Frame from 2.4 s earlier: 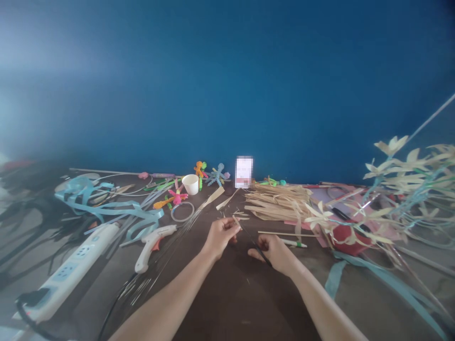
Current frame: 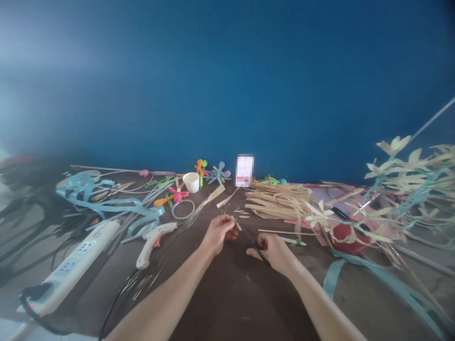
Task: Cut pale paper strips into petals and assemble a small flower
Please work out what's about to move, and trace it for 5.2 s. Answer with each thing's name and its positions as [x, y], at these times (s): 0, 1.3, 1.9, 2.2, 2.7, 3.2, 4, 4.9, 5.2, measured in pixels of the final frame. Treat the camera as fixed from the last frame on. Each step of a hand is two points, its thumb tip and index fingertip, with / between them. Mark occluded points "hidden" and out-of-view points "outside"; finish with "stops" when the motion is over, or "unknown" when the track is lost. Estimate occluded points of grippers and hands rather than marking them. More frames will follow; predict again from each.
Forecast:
left hand: [235, 221]/[235, 224] [236, 227]/[235, 228] [235, 231]/[234, 231] [234, 231]/[234, 230] [233, 226]/[232, 227] [233, 223]/[231, 225] stops

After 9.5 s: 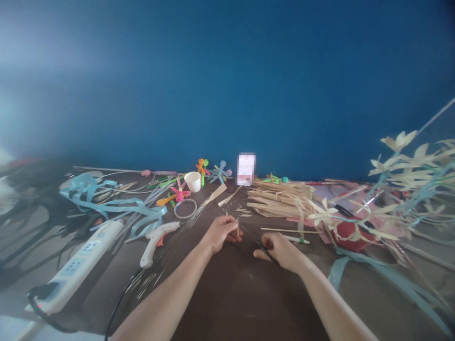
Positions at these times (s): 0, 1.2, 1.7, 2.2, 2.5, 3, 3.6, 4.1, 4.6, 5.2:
black scissors: [260, 246] [261, 244] [260, 244] [260, 245] [260, 245] [257, 247] [245, 246] [222, 237] [203, 219] [205, 218]
thin wooden stick: [286, 230] [286, 230] [286, 230] [286, 230] [286, 230] [286, 230] [286, 230] [286, 230] [276, 229] [253, 216]
pale paper petal: [237, 227] [234, 220] [235, 219] [235, 220] [236, 222] [255, 240] [245, 235] [224, 221] [209, 195] [239, 213]
left hand: [238, 225]/[237, 228] [235, 221]/[234, 223] [233, 218]/[235, 222] [234, 219]/[236, 223] [235, 219]/[236, 224] [254, 236]/[256, 243] [246, 229]/[246, 235] [225, 219]/[226, 225] [212, 212]/[211, 215] [237, 214]/[240, 213]
right hand: [257, 253]/[268, 252] [258, 252]/[270, 251] [258, 252]/[271, 250] [257, 252]/[268, 251] [257, 252]/[270, 251] [251, 254]/[256, 255] [244, 252]/[249, 259] [241, 240]/[238, 248] [287, 227]/[283, 229] [255, 215]/[251, 212]

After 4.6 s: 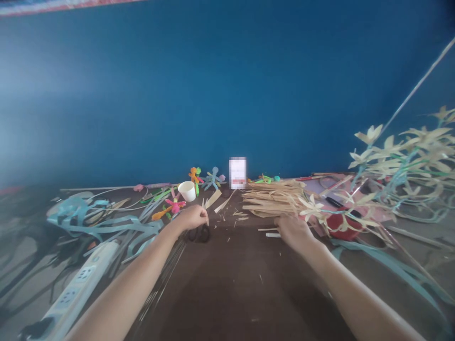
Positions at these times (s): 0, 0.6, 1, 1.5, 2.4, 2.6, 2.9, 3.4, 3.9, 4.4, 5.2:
thin wooden stick: [274, 229] [249, 220] [249, 236] [249, 237] [245, 237] [244, 236] [245, 236] [258, 219] [246, 235] [243, 237] [257, 219]
pale paper petal: [204, 204] [235, 219] [239, 223] [239, 224] [239, 230] [238, 230] [236, 229] [239, 232] [236, 225] [235, 230] [227, 223]
left hand: [209, 220]/[208, 224] [233, 220]/[236, 219] [235, 227]/[240, 224] [235, 228]/[240, 226] [239, 232]/[240, 236] [239, 233]/[240, 237] [238, 233]/[237, 238] [237, 236]/[236, 242] [236, 230]/[239, 232] [236, 233]/[236, 238] [228, 225]/[230, 224]
right hand: [283, 226]/[280, 229] [250, 220]/[246, 217] [244, 226]/[242, 221] [245, 227]/[242, 223] [243, 232]/[236, 229] [244, 233]/[236, 229] [247, 235]/[236, 226] [258, 223]/[251, 216] [245, 232]/[239, 227] [244, 235]/[236, 229] [256, 220]/[253, 218]

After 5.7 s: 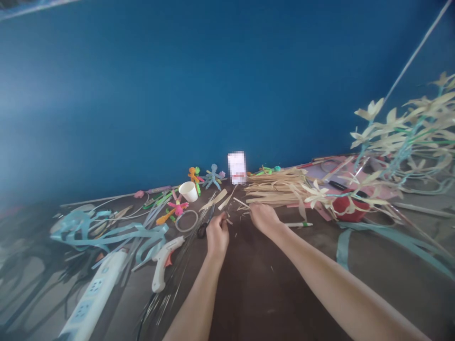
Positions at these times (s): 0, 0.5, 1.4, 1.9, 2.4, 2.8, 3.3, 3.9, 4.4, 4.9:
thin wooden stick: [249, 207] [258, 227] [249, 226] [247, 225] [248, 228] [254, 233] [272, 223] [249, 228] [264, 228] [252, 208]
pale paper petal: [247, 213] [240, 217] [242, 219] [243, 219] [245, 223] [241, 226] [241, 219] [245, 221] [246, 224] [228, 219]
left hand: [225, 220]/[228, 213] [243, 225]/[243, 219] [243, 226]/[244, 225] [242, 226]/[243, 228] [246, 228]/[248, 231] [247, 231]/[249, 234] [239, 225]/[239, 228] [245, 228]/[245, 230] [241, 228]/[241, 230] [223, 219]/[225, 219]
right hand: [252, 211]/[252, 211] [243, 219]/[245, 225] [250, 225]/[243, 222] [251, 224]/[248, 227] [247, 222]/[250, 235] [250, 224]/[253, 239] [264, 209]/[263, 222] [247, 224]/[250, 236] [257, 214]/[259, 231] [252, 212]/[252, 211]

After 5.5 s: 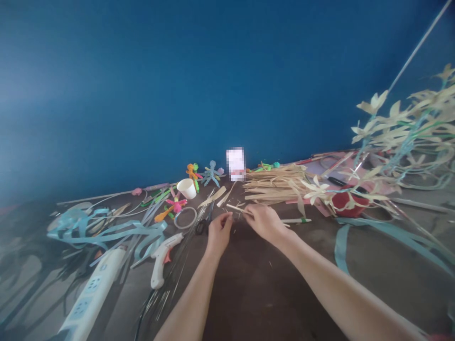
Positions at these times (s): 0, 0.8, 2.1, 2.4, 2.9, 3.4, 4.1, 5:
thin wooden stick: [247, 212] [257, 216] [247, 221] [247, 221] [247, 223] [257, 234] [273, 221] [257, 234]
pale paper petal: [242, 213] [242, 217] [244, 216] [244, 217] [245, 218] [243, 225] [244, 219] [242, 226]
left hand: [232, 217]/[234, 214] [239, 221]/[241, 222] [242, 223]/[243, 223] [241, 223]/[241, 224] [244, 224]/[244, 226] [247, 228]/[248, 229] [242, 225]/[242, 226] [246, 230]/[246, 230]
right hand: [248, 215]/[248, 217] [249, 217]/[248, 217] [247, 218]/[248, 229] [246, 221]/[247, 228] [246, 221]/[251, 232] [249, 224]/[253, 239] [262, 209]/[263, 222] [250, 224]/[255, 242]

